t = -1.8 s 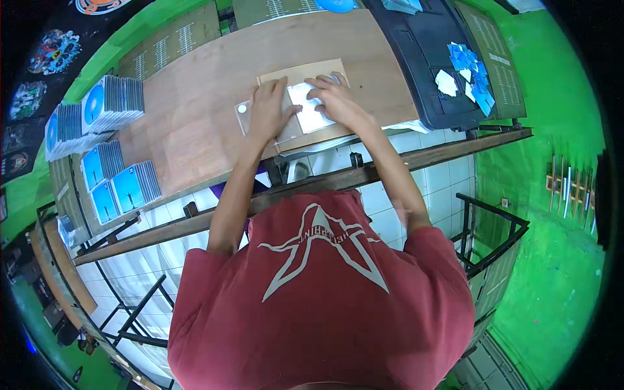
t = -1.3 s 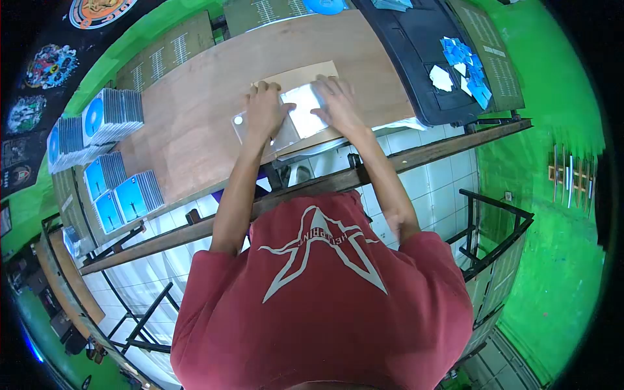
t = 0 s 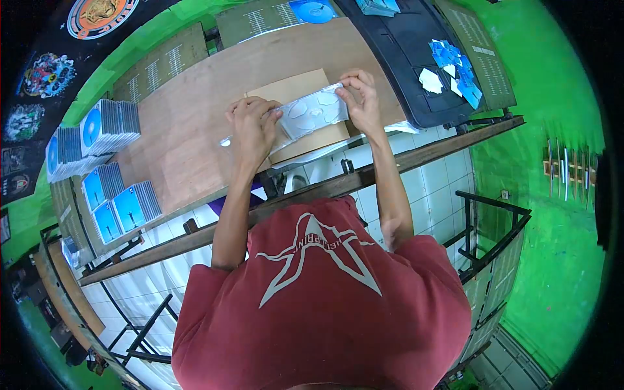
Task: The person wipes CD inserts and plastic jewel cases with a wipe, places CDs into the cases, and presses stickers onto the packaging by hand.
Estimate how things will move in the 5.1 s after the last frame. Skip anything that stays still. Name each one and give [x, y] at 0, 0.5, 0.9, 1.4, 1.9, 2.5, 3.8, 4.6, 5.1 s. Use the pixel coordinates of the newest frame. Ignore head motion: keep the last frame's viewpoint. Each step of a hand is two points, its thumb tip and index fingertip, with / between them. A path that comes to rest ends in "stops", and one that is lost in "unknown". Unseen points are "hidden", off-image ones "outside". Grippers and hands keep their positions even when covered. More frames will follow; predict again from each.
blue printed CD: [315, 10] [315, 10] [315, 10] [315, 10] [315, 10] [315, 10] [312, 6] outside [315, 106]
left hand: [278, 114]/[278, 107] [259, 106]/[256, 100] [258, 104]/[256, 102] [265, 99]/[264, 101] [276, 93]/[272, 97] [283, 104]/[275, 91] [292, 148]/[281, 103] stops
right hand: [335, 92]/[339, 86] [337, 106]/[339, 104] [321, 112]/[318, 112] [306, 124]/[305, 128] [313, 135]/[318, 142] [332, 80]/[334, 74] [313, 25]/[316, 13] [391, 5]/outside [305, 124]/[320, 110]

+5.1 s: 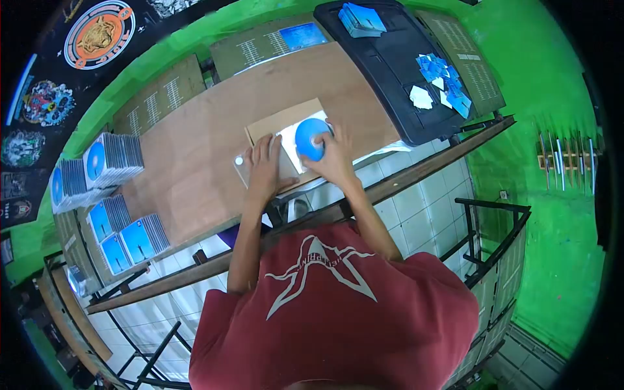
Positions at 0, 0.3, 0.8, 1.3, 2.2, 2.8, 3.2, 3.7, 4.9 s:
white wipe: [420, 97] [420, 97] [420, 97] [420, 97] [420, 97] [420, 97] [420, 97] [420, 97] [403, 101]
right hand: [305, 154]/[318, 140] [296, 147]/[318, 136] [318, 163]/[302, 122] [320, 162]/[301, 122] [321, 166]/[313, 126] [318, 164]/[303, 124] [315, 154]/[306, 132] [315, 151]/[308, 136] [417, 104]/[412, 95]

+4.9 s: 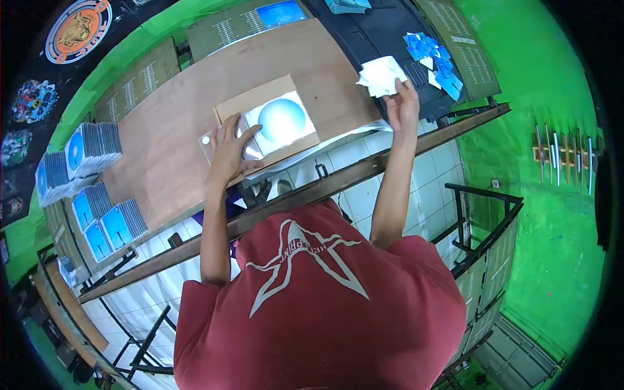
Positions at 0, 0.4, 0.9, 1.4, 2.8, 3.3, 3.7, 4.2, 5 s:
white wipe: [381, 76] [295, 132] [284, 166] [280, 160] [252, 130] [269, 136] [268, 105] [306, 125] [273, 150]
left hand: [259, 165]/[258, 127] [291, 131]/[281, 109] [282, 145]/[282, 151] [274, 147]/[274, 142] [264, 160]/[236, 114] stops
right hand: [397, 79]/[392, 70] [309, 120]/[302, 122] [281, 174]/[288, 149] [290, 164]/[283, 150] [262, 139]/[251, 128] [278, 142]/[262, 133] [277, 113]/[266, 104] [303, 138]/[290, 125] [280, 162]/[267, 151]

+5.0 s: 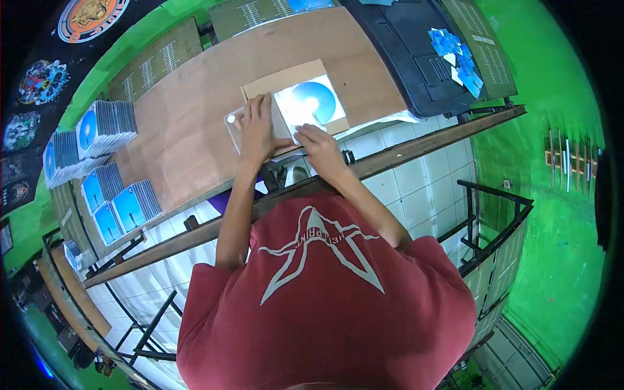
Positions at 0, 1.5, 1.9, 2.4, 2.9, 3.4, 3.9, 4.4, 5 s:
clear jewel case with white tray insert: [285, 115] [302, 100] stops
white wipe: [303, 133] [288, 99] [292, 101] [288, 105] [286, 121] [284, 112] [284, 109] [280, 110] [274, 123]
left hand: [290, 142]/[268, 94] [302, 155]/[266, 113] [303, 155]/[263, 116] [305, 156]/[264, 117] [303, 157]/[265, 116] [303, 157]/[268, 117] [302, 156]/[264, 117] [301, 156]/[261, 115] [296, 147]/[259, 120]
right hand: [309, 145]/[297, 134] [289, 112]/[285, 102] [291, 112]/[287, 98] [293, 105]/[290, 97] [300, 117]/[292, 106] [290, 106]/[287, 98] [279, 113]/[283, 98] [281, 119]/[281, 111] [276, 139]/[273, 127]

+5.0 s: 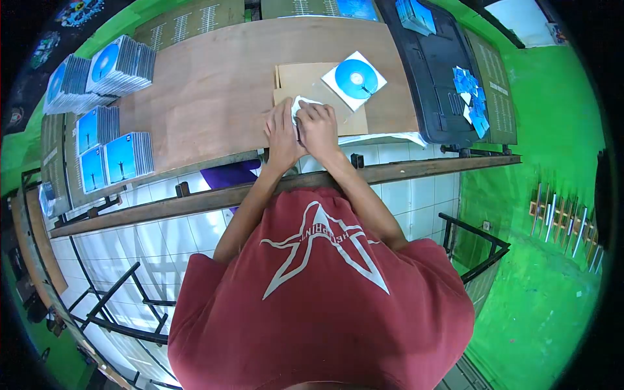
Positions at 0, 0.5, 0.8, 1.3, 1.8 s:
white wipe: [301, 108] [297, 109] [295, 108] [288, 118] [316, 130]
left hand: [314, 138]/[288, 101] [313, 136]/[277, 105] [304, 132]/[275, 105] [310, 137]/[272, 107] [318, 148]/[278, 106]
right hand: [298, 124]/[299, 112] [294, 122]/[292, 113] [287, 123]/[285, 115] [292, 129]/[284, 119] [322, 144]/[311, 137]

